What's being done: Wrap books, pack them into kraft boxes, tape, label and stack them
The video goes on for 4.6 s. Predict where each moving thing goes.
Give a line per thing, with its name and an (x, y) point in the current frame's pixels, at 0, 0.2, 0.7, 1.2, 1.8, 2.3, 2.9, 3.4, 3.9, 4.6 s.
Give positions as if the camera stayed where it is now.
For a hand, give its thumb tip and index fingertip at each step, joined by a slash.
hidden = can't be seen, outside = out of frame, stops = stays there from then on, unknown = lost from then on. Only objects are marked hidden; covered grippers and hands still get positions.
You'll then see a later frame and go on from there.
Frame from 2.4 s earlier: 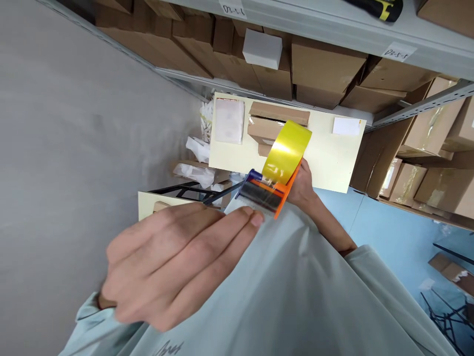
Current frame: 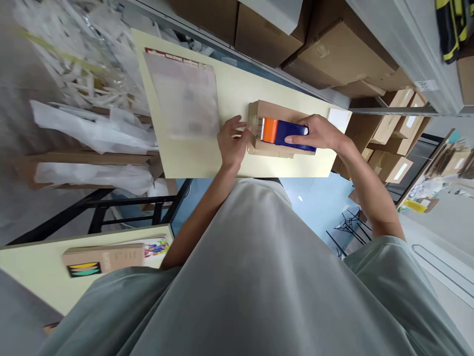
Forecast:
orange and blue tape dispenser with yellow tape roll: (287, 133) (288, 135) (309, 138) (349, 144) (321, 145) (353, 124) outside outside stops
left hand: (255, 123)/(244, 120) (261, 123)/(255, 122) (261, 122)/(253, 124) (279, 127)/(251, 124) (268, 120)/(249, 126) (322, 127)/(335, 107) (354, 80)/(395, 20) (257, 134)/(249, 118) (268, 121)/(262, 132) (249, 159)/(256, 155)
right hand: (281, 140)/(300, 140) (281, 141)/(297, 139) (298, 148)/(307, 137) (343, 141)/(351, 146) (307, 147)/(313, 148) (344, 138)/(347, 130) outside (317, 134)/(331, 119) (311, 132)/(306, 132) (305, 165)/(299, 162)

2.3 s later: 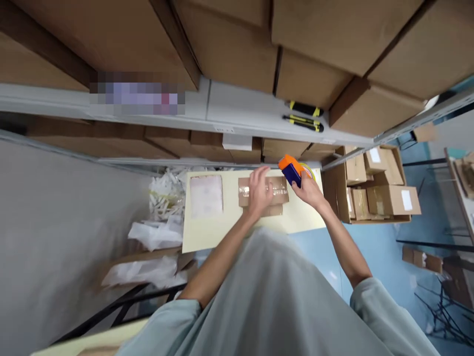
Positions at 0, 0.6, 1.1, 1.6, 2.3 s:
orange and blue tape dispenser with yellow tape roll: (293, 171) (248, 104) (249, 108) stops
left hand: (266, 180)/(268, 167) (256, 155)/(257, 134) (239, 200)/(235, 192) (246, 190)/(244, 198) (239, 220)/(245, 216)
right hand: (293, 181)/(296, 176) (255, 117)/(255, 108) (278, 186)/(289, 174) (281, 187)/(284, 189) (290, 214)/(285, 213)

